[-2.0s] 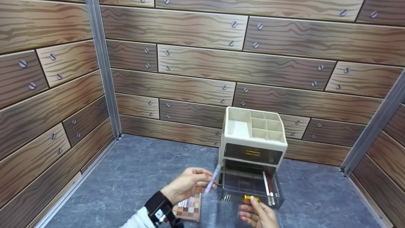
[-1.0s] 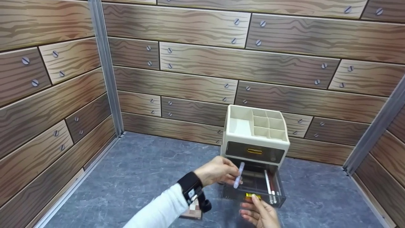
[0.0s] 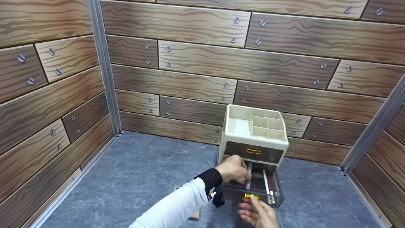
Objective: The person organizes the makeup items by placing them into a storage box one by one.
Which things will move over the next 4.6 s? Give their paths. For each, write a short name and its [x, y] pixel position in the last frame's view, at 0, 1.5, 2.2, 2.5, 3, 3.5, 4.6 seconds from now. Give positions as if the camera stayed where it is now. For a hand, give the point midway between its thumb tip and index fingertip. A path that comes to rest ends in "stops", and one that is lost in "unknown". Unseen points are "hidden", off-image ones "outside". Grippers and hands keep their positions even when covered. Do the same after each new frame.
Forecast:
smoky clear drawer with gold handle: [253, 186] [251, 185] [251, 183] [250, 178] [249, 175] [249, 171] [248, 166]
left hand: [254, 178] [239, 119] [234, 124] [236, 124] [236, 125] [236, 125] [233, 124]
right hand: [252, 198] [252, 197] [252, 194] [251, 186] [251, 180] [250, 174] [248, 179]

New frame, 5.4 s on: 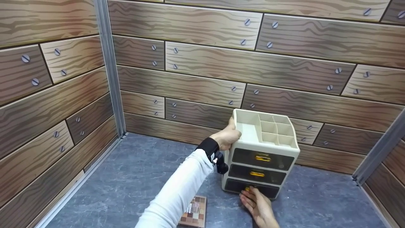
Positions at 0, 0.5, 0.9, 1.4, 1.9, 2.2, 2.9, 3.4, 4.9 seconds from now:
square eyeshadow palette: [194, 211] [194, 211] [194, 211] [194, 211] [194, 211] [194, 211] [194, 211] [192, 212] [199, 202]
smoky clear drawer with gold handle: [252, 188] [254, 194] [255, 199] [256, 206] [257, 208] stops
left hand: [241, 128] [240, 129] [240, 129] [239, 130] [240, 130] [239, 130] [215, 182] [204, 207] [205, 203]
right hand: [254, 188] [255, 196] [255, 203] [253, 214] unknown

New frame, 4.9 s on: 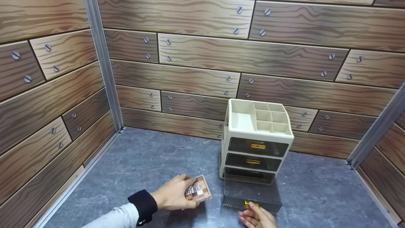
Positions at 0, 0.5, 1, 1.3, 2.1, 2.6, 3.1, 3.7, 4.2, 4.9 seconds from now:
square eyeshadow palette: [197, 190] [203, 185] [218, 186] [231, 187] [249, 186] [252, 187] [254, 186] [254, 187] [252, 187] [246, 183]
left hand: [203, 192] [210, 186] [225, 186] [236, 188] [253, 188] [254, 192] [254, 192] [252, 194] [253, 189] [247, 132]

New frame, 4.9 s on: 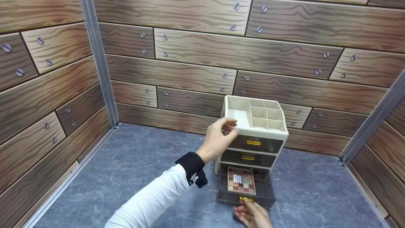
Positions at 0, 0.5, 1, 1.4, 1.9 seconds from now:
left hand: [243, 129] [232, 109] [233, 112] stops
right hand: [247, 199] [247, 199] [246, 199] [247, 199] [247, 189]

